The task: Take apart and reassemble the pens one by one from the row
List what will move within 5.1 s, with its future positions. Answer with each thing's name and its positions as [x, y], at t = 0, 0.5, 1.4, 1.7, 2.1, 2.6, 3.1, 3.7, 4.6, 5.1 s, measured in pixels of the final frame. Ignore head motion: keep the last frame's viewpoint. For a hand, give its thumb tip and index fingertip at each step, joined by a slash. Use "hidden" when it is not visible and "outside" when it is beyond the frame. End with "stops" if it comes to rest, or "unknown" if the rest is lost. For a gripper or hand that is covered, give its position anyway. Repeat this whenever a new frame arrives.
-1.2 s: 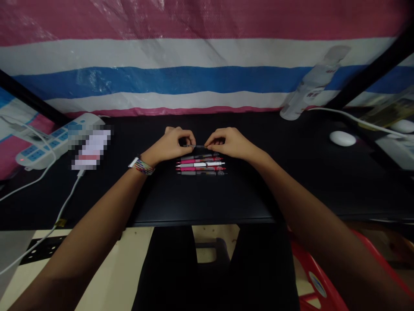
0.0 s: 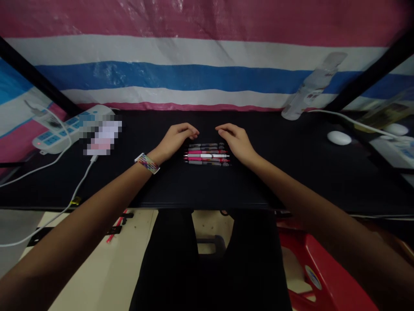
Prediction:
black pen with grey grip: [208, 163] [208, 163] [208, 163] [208, 163] [208, 163] [208, 147] [207, 149] [217, 118] [208, 114] [208, 115]
left hand: [195, 132]/[198, 135] [200, 129]/[204, 133] [204, 125]/[207, 129] [203, 126]/[207, 130] [200, 125]/[203, 130] [199, 125]/[202, 129] [198, 120]/[199, 125] [209, 115]/[206, 122] [197, 114]/[196, 121] [204, 119]/[207, 116]
right hand: [218, 130]/[214, 130] [214, 130]/[208, 132] [211, 123]/[206, 127] [210, 124]/[206, 129] [206, 135]/[203, 140] [201, 146]/[202, 151] [201, 152]/[205, 152] [211, 119]/[213, 121] [218, 110]/[223, 115] [218, 112]/[220, 113]

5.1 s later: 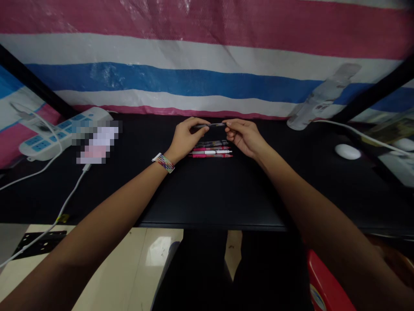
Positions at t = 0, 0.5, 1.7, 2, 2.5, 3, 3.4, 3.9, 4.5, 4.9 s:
black pen with grey grip: [213, 125] [218, 125] [215, 124] [215, 124] [216, 122] [217, 122] [217, 121] [218, 120] [218, 120] [212, 117]
left hand: [208, 127]/[210, 124] [212, 129]/[216, 129] [210, 117]/[204, 132] [210, 119]/[204, 128] [211, 120]/[205, 123] [213, 125]/[207, 120] [210, 123]/[205, 124] [211, 125]/[205, 122] [201, 114]/[197, 132] [200, 123]/[197, 120]
right hand: [223, 121]/[225, 122] [225, 119]/[228, 123] [228, 120]/[230, 118] [231, 116]/[230, 119] [232, 120]/[236, 120] [232, 119]/[238, 118] [232, 120]/[239, 119] [233, 118]/[239, 117] [233, 119]/[237, 119] [240, 118]/[242, 117]

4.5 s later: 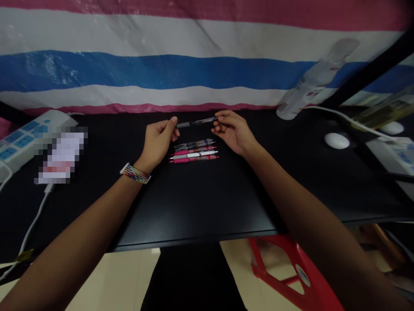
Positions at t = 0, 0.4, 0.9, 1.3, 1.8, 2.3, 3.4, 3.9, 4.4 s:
black pen with grey grip: [195, 123] [188, 119] [185, 119] [183, 119] [183, 119] [191, 123] [191, 121] [193, 130] [194, 124]
left hand: [178, 114]/[177, 134] [179, 123]/[175, 120] [174, 123]/[173, 118] [172, 123]/[171, 117] [172, 123]/[170, 117] [177, 116]/[176, 133] [182, 123]/[184, 131] [178, 129]/[184, 133] [185, 126]/[184, 131]
right hand: [215, 116]/[220, 115] [223, 115]/[225, 113] [224, 113]/[226, 113] [225, 113]/[228, 114] [225, 111]/[227, 114] [208, 119]/[212, 119] stops

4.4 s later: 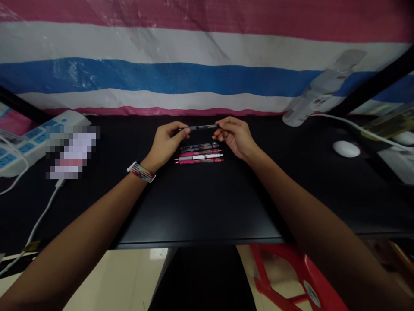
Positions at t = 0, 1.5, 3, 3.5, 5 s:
left hand: [192, 129]/[190, 134] [191, 127]/[190, 124] [188, 125]/[185, 125] [188, 124]/[185, 125] [194, 134]/[192, 134]
right hand: [216, 122]/[219, 124] [227, 110]/[217, 107] [217, 124]/[217, 114] [220, 117]/[217, 110] [208, 128]/[207, 129]

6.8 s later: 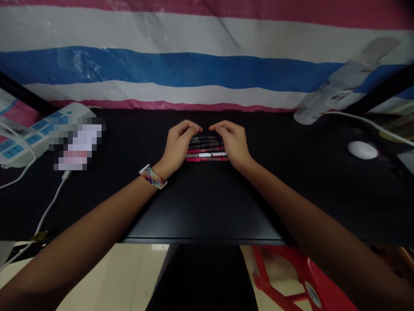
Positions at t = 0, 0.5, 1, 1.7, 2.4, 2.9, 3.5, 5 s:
pink pen with clear barrel: [206, 159] [206, 159] [206, 159] [202, 164] [209, 139] [207, 125] [204, 124] [205, 118]
left hand: [197, 127]/[201, 133] [200, 133]/[203, 137] [196, 128]/[196, 131] [196, 124]/[196, 132] [209, 129]/[201, 134] [198, 120]/[194, 120] [193, 116]/[190, 114] [190, 111]/[186, 119]
right hand: [215, 125]/[209, 131] [208, 138]/[204, 142] [194, 160]/[193, 166] [195, 164]/[200, 164] [198, 140]/[210, 139] [220, 111]/[226, 121] [216, 113]/[223, 120] [227, 106]/[231, 116]

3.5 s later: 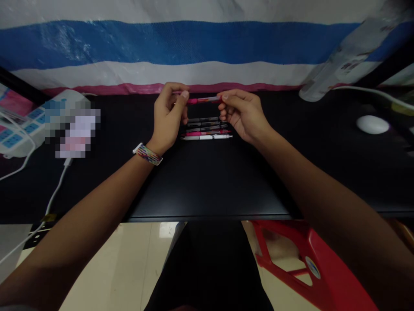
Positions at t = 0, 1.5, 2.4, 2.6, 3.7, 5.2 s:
pink pen with clear barrel: [203, 99] [203, 94] [205, 95] [206, 98] [205, 99] [208, 90]
left hand: [191, 93]/[188, 92] [188, 88]/[184, 99] [186, 97]/[181, 94] [194, 99]/[190, 103] [196, 93]/[194, 94] [197, 99]/[194, 98]
right hand: [215, 88]/[223, 97] [226, 80]/[231, 93] [237, 83]/[241, 92] [228, 87]/[234, 95] [220, 89]/[227, 93] [232, 73]/[228, 78]

